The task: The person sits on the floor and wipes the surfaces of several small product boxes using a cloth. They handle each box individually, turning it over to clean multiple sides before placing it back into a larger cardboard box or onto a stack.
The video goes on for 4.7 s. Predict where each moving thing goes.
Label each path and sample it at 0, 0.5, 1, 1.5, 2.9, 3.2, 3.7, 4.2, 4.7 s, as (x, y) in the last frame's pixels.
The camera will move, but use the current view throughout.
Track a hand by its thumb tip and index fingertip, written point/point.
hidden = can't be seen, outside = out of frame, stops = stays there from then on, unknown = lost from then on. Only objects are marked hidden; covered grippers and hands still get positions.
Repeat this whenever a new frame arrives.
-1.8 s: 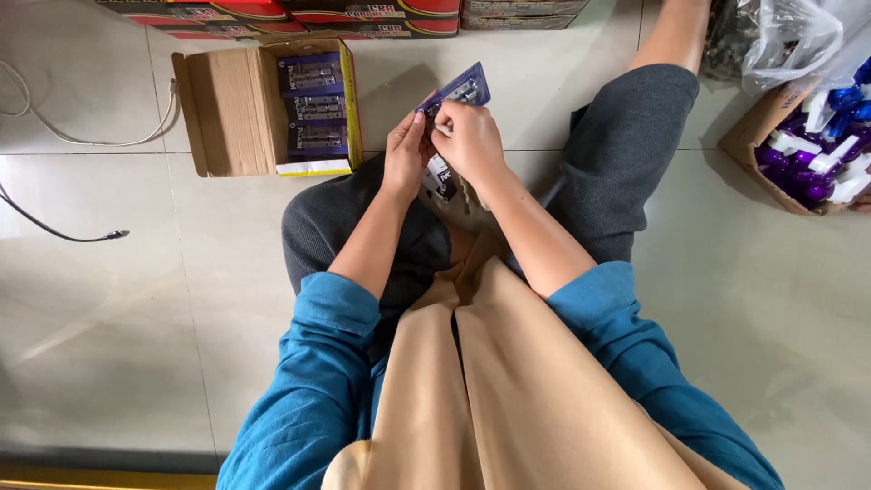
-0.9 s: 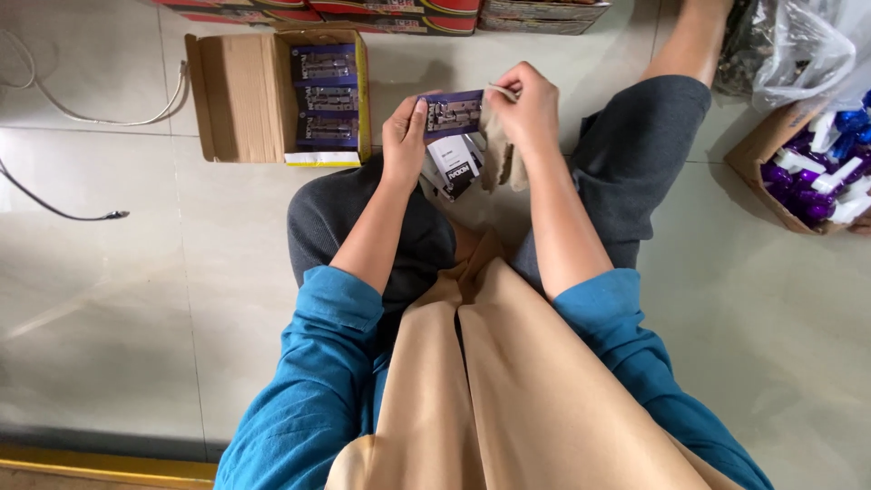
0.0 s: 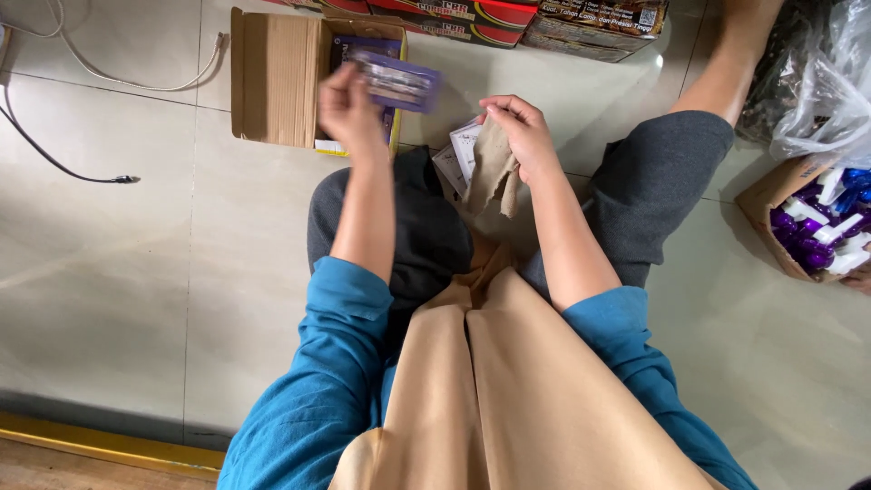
beige wiping cloth: (491, 166) (497, 169) (498, 169) (504, 166) (556, 143) (542, 158) (509, 129) (529, 128) (531, 123)
blue and white door bolt pack: (395, 83) (361, 89) (361, 85) (369, 85) (373, 91) stops
blue and white door bolt pack: (467, 147) (467, 147) (467, 147) (467, 147) (490, 136) (486, 108) (492, 97) (511, 108) (511, 111)
left hand: (362, 78)/(352, 68) (331, 103)/(324, 78) (384, 97)/(321, 87) (370, 102)/(363, 69) (475, 158)/(456, 92) (472, 114)/(469, 92) (484, 120)/(475, 91) (498, 130)/(496, 101) (494, 144)/(506, 95)
right hand: (490, 107)/(481, 107) (490, 113)/(483, 110) (494, 112)/(486, 110) (499, 110)/(490, 107) (578, 98)/(586, 92) (538, 106)/(544, 112) (511, 107)/(524, 109) (538, 90)/(550, 98) (535, 89)/(550, 90)

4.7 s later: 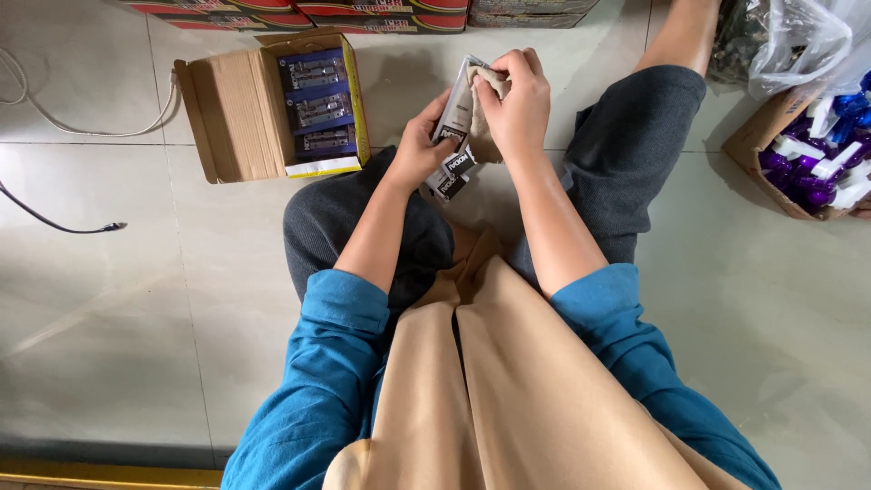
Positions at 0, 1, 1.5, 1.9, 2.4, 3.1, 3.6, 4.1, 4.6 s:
beige wiping cloth: (485, 112) (470, 120) (466, 135) (490, 100) (480, 118) (531, 85) (498, 137) (499, 130) (478, 126)
blue and white door bolt pack: (460, 103) (469, 79) (459, 75) (460, 84) (456, 74) (470, 90) (469, 86) (447, 82) (433, 70)
left hand: (455, 137)/(458, 86) (453, 135)/(454, 78) (450, 127)/(440, 70) (445, 124)/(445, 77) (441, 117)/(432, 69) (450, 131)/(449, 85) (442, 120)/(460, 109) (408, 97)/(392, 57) (402, 92)/(402, 63)
right hand: (483, 76)/(496, 75) (456, 116)/(459, 106) (448, 129)/(450, 122) (479, 76)/(486, 66) (463, 97)/(467, 86) (539, 46)/(548, 33) (505, 72)/(498, 70) (487, 84)/(492, 69) (480, 78)/(485, 75)

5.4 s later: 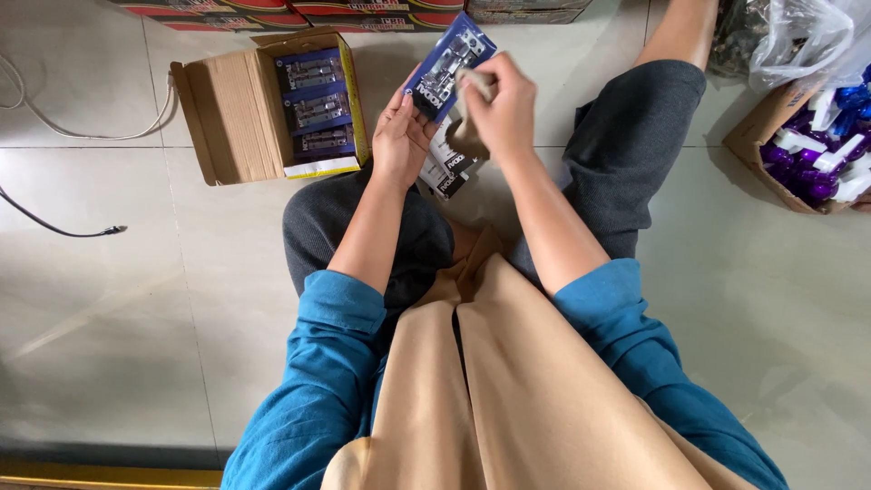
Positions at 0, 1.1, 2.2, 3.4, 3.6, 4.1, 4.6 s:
beige wiping cloth: (470, 116) (443, 120) (476, 99) (497, 86) (492, 113) (463, 139) (442, 121)
blue and white door bolt pack: (448, 67) (460, 76) (446, 104) (450, 92) (438, 89) (426, 76) (442, 82)
left hand: (409, 96)/(420, 71) (418, 99)/(430, 78) (425, 101)/(442, 85) (411, 96)/(426, 78) (399, 93)/(413, 78) (383, 89)/(395, 67) (402, 96)/(414, 76)
right hand: (466, 83)/(473, 81) (439, 115)/(450, 110) (467, 89)/(458, 96) (496, 66)/(493, 55) (493, 81)/(489, 73) (458, 108)/(454, 104) (439, 122)/(433, 113)

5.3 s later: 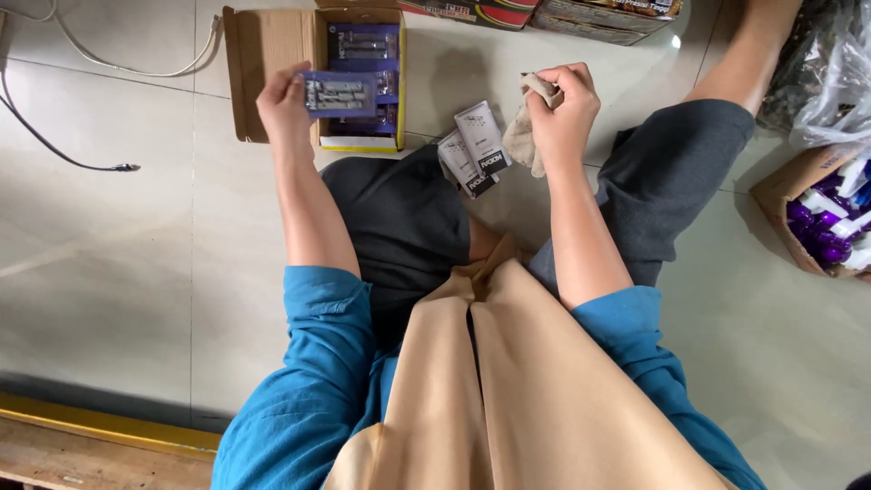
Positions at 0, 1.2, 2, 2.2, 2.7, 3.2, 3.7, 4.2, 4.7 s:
beige wiping cloth: (527, 129) (523, 130) (527, 131) (529, 132) (532, 129) (536, 128) (547, 142) (557, 137) (512, 93)
blue and white door bolt pack: (339, 94) (359, 121) (382, 123) (384, 122) (383, 122) (365, 110) stops
blue and white door bolt pack: (480, 137) (480, 137) (480, 137) (480, 137) (480, 137) (480, 137) (488, 135) (492, 111) (482, 113)
left hand: (297, 82)/(311, 66) (320, 125)/(349, 103) (363, 122)/(363, 117) (366, 113)/(364, 113) (362, 109)/(360, 99) (409, 112)/(416, 99) (494, 153)/(471, 92) (485, 107)/(477, 94) (474, 81)/(491, 71)
right hand: (535, 89)/(535, 82) (531, 94)/(531, 84) (533, 91)/(534, 83) (538, 91)/(537, 85) (540, 90)/(542, 82) (545, 88)/(549, 67) (576, 106)/(562, 90) (556, 105)/(557, 99) (509, 100)/(497, 91)

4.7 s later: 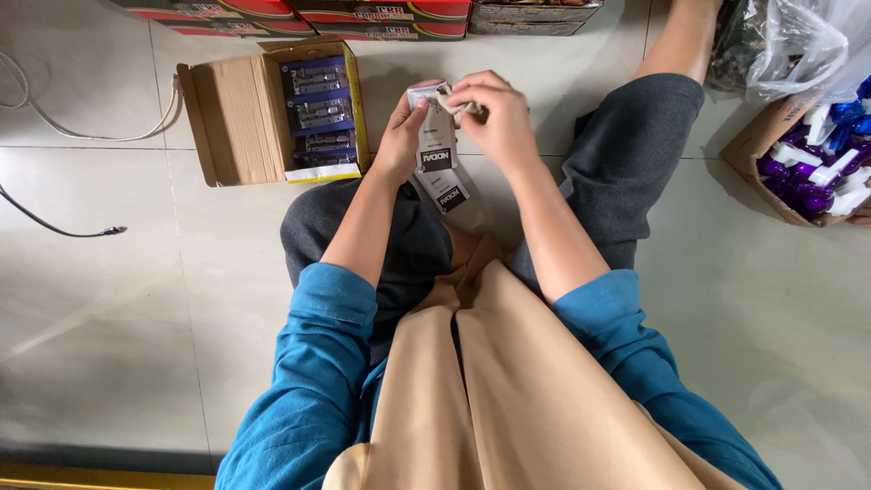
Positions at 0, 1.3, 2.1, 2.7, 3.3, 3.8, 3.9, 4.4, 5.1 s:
beige wiping cloth: (460, 103) (456, 114) (440, 147) (457, 129) (450, 123) (456, 120) (476, 101) (462, 138) (455, 172)
blue and white door bolt pack: (433, 128) (426, 131) (427, 122) (434, 129) (435, 133) (435, 117) (440, 119) (429, 105) (407, 93)
left hand: (425, 98)/(440, 85) (419, 96)/(440, 85) (415, 95)/(435, 77) (436, 145)/(440, 84) (445, 145)/(447, 83) (435, 136)/(434, 67) (437, 137)/(440, 73) (428, 121)/(419, 59) (403, 112)/(384, 52)
right hand: (460, 111)/(445, 104) (446, 117)/(433, 108) (433, 156)/(417, 149) (461, 129)/(445, 117) (446, 122)/(431, 118) (457, 123)/(443, 113) (479, 102)/(462, 88) (453, 131)/(441, 114) (434, 166)/(424, 157)

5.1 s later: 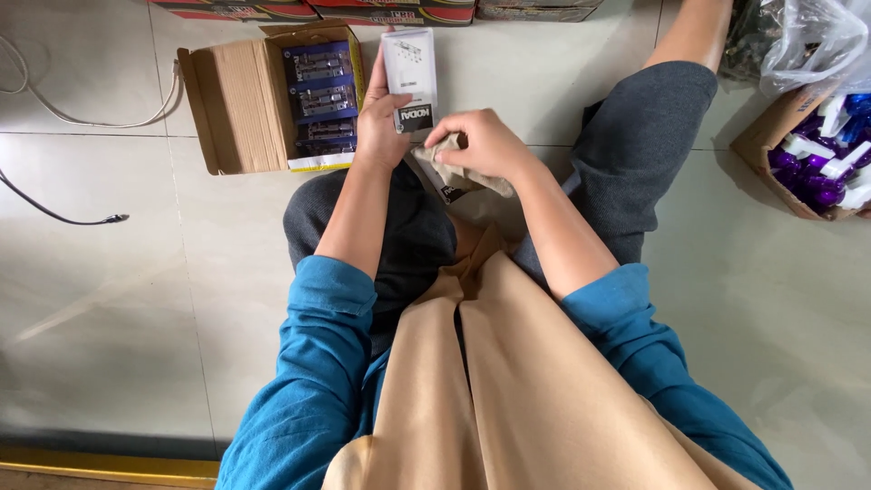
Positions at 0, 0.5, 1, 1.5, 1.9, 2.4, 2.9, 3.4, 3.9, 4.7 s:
beige wiping cloth: (460, 163) (461, 102) (454, 100) (492, 147) (493, 140) (497, 140) (501, 75) (453, 97) (461, 101) (503, 109)
blue and white door bolt pack: (411, 82) (424, 86) (421, 84) (409, 75) (444, 116) (459, 83) (457, 82) (468, 78) (452, 72) (439, 64)
left hand: (406, 101)/(388, 39) (426, 101)/(411, 55) (424, 95)/(407, 55) (414, 89)/(387, 45) (435, 101)/(461, 91) (424, 85)/(420, 77) (420, 85)/(427, 79) (432, 95)/(439, 78) (413, 90)/(415, 66) (397, 85)/(397, 59)
right hand: (438, 157)/(428, 148) (453, 106)/(444, 91) (454, 108)/(442, 91) (480, 110)/(466, 93) (463, 99)/(460, 87) (488, 72)/(500, 88) (489, 78)/(495, 55) (450, 104)/(442, 83) (460, 111)/(452, 88) (512, 76)/(512, 65)

